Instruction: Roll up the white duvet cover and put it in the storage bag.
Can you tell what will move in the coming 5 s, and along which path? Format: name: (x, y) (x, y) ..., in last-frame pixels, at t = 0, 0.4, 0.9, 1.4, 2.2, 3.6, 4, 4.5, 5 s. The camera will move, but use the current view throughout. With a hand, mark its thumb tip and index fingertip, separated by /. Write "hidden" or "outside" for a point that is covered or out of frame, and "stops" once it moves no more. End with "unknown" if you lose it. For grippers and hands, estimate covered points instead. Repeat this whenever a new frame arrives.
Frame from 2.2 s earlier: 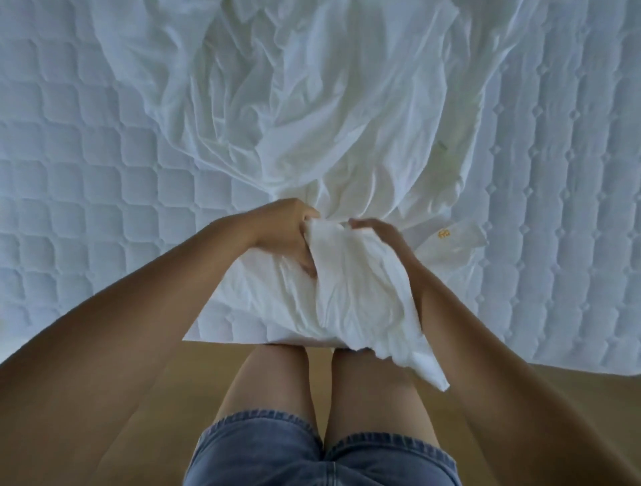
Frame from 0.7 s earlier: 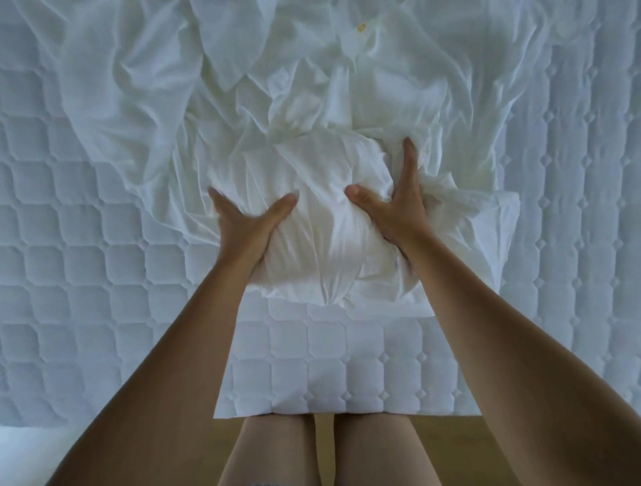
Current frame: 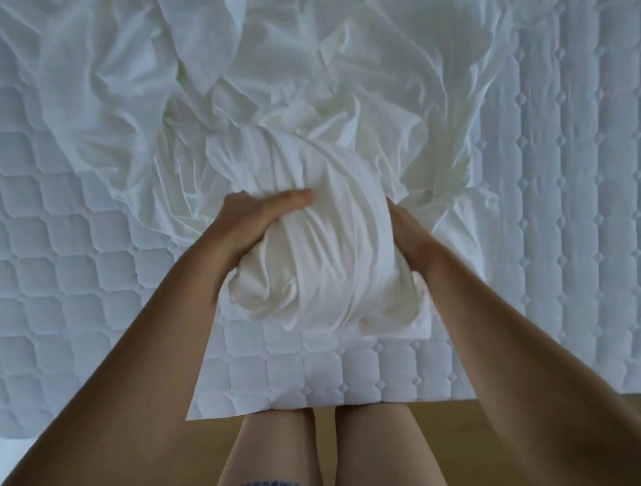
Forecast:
white duvet cover: (320, 235) (333, 283) (371, 275) (322, 236) (321, 273) outside outside outside outside
left hand: (314, 193)/(293, 190) (364, 284)/(302, 245) (403, 273)/(364, 231) (328, 216)/(290, 139) (328, 250)/(315, 223) outside outside outside outside
right hand: (366, 192)/(354, 196) (387, 272)/(388, 271) (370, 299)/(405, 257) (307, 214)/(371, 216) (309, 259)/(375, 215) outside outside outside outside

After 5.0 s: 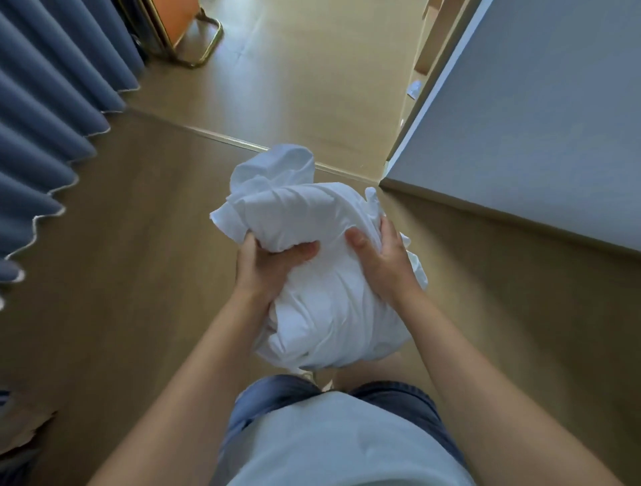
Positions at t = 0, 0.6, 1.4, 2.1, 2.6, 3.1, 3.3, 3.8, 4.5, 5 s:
white duvet cover: (320, 266) (303, 11) outside outside outside outside outside outside outside outside
left hand: (322, 245)/(294, 224) outside outside outside outside outside outside outside outside outside
right hand: (352, 231)/(363, 209) outside outside outside outside outside outside outside outside outside

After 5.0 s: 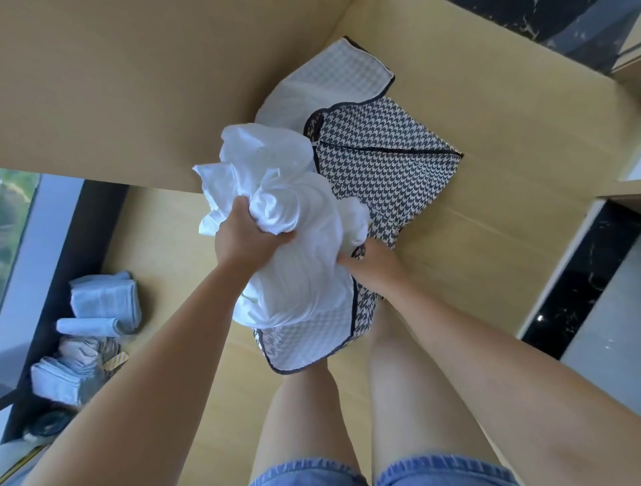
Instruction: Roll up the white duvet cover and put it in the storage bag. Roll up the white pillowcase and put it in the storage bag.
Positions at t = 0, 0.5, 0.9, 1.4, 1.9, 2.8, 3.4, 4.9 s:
white duvet cover: (290, 235) (338, 220) (429, 218) (450, 196) (450, 196) hidden hidden hidden
houndstooth storage bag: (356, 205) (362, 191) (358, 199) (366, 181) (360, 196) (359, 160) (355, 184) hidden
left hand: (293, 231)/(257, 212) (356, 246)/(333, 217) (420, 270)/(443, 239) (446, 236)/(453, 216) (437, 292)/(418, 272) (443, 202)/(448, 209) (357, 245)/(363, 245) outside
right hand: (331, 255)/(348, 256) (417, 243)/(409, 237) (529, 250)/(520, 245) (591, 215)/(577, 219) (568, 229)/(554, 230) (581, 195)/(573, 205) (474, 245)/(470, 241) outside

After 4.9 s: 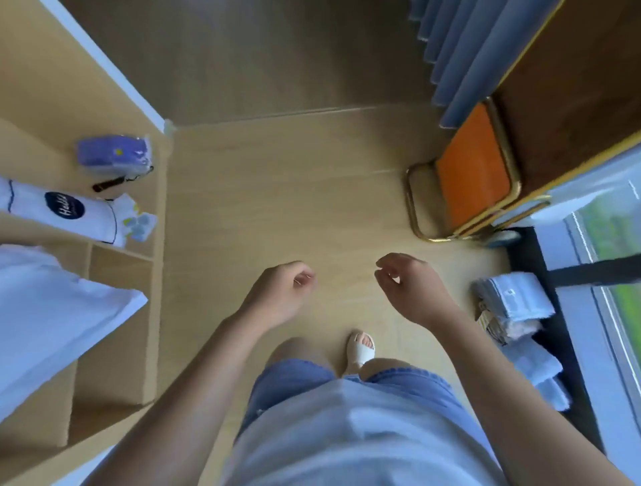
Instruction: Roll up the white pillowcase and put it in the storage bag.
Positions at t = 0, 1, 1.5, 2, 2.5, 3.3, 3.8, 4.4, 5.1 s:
left hand: (312, 278)/(315, 278) outside outside outside outside outside outside outside outside
right hand: (382, 270)/(377, 263) outside outside outside outside outside outside outside outside

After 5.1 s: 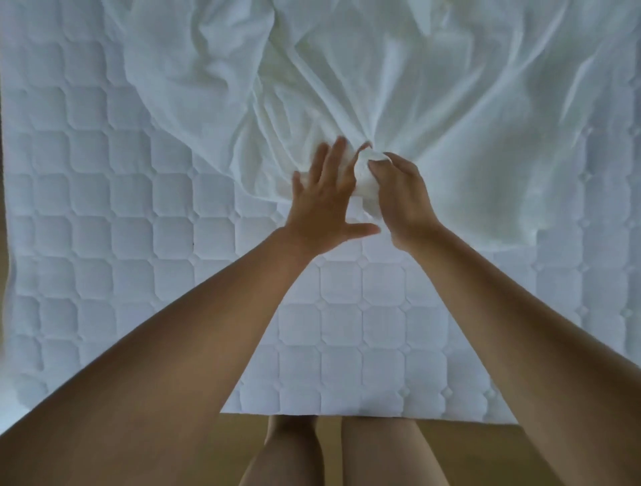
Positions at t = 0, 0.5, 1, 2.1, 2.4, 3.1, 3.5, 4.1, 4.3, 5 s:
white bed sheet: (361, 100) (371, 124) (363, 124) (366, 188) (373, 190) (388, 209) (378, 198) (398, 188) (366, 183) (320, 258)
left hand: (373, 223)/(358, 146) (347, 246)/(339, 258) (321, 240)/(309, 184) (276, 304)/(221, 225) (293, 287)/(297, 290) (331, 313)/(337, 298) (338, 275)/(343, 228) (360, 270)/(381, 236) (332, 281)/(336, 248) (280, 405)/(293, 345)
right hand: (372, 161)/(363, 174) (331, 260)/(338, 213) (299, 207)/(301, 221) (301, 275)/(310, 285) (305, 285)/(295, 241) (331, 331)/(368, 288) (359, 280)/(374, 266) (345, 312)/(382, 240) (337, 291)/(353, 237) (290, 382)/(301, 370)

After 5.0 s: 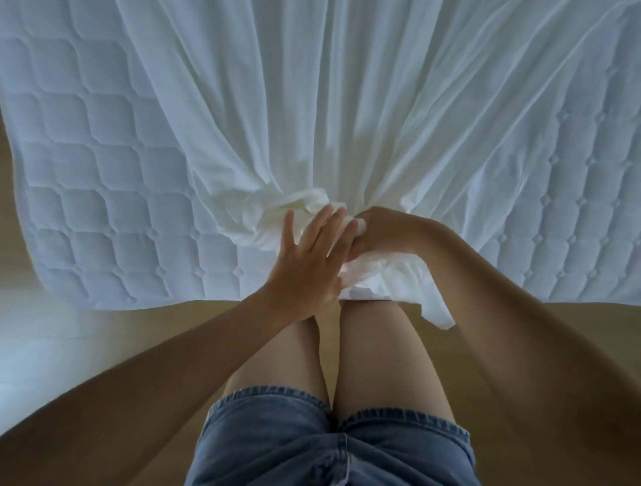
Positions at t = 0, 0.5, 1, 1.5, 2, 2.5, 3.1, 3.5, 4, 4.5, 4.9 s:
white bed sheet: (340, 165) (354, 151) (354, 130) (379, 89) (366, 93) (301, 132) (349, 120) (367, 126) (448, 138) (412, 97) (416, 83)
left hand: (331, 275)/(345, 221) (309, 256)/(343, 192) (316, 239)/(346, 169) (349, 156)/(382, 80) (344, 152)/(349, 113) (236, 156)/(142, 134) (347, 214)/(334, 178) (335, 218)/(353, 169) (433, 246)/(439, 212) (400, 224)/(398, 136) (416, 215)/(429, 149)
right hand: (338, 257)/(346, 249) (343, 225)/(365, 184) (361, 214)/(368, 151) (370, 174)/(395, 104) (366, 164)/(364, 150) (305, 212)/(307, 175) (334, 202)/(361, 183) (380, 216)/(427, 190) (506, 203)/(544, 223) (424, 174)/(419, 150) (411, 194)/(444, 134)

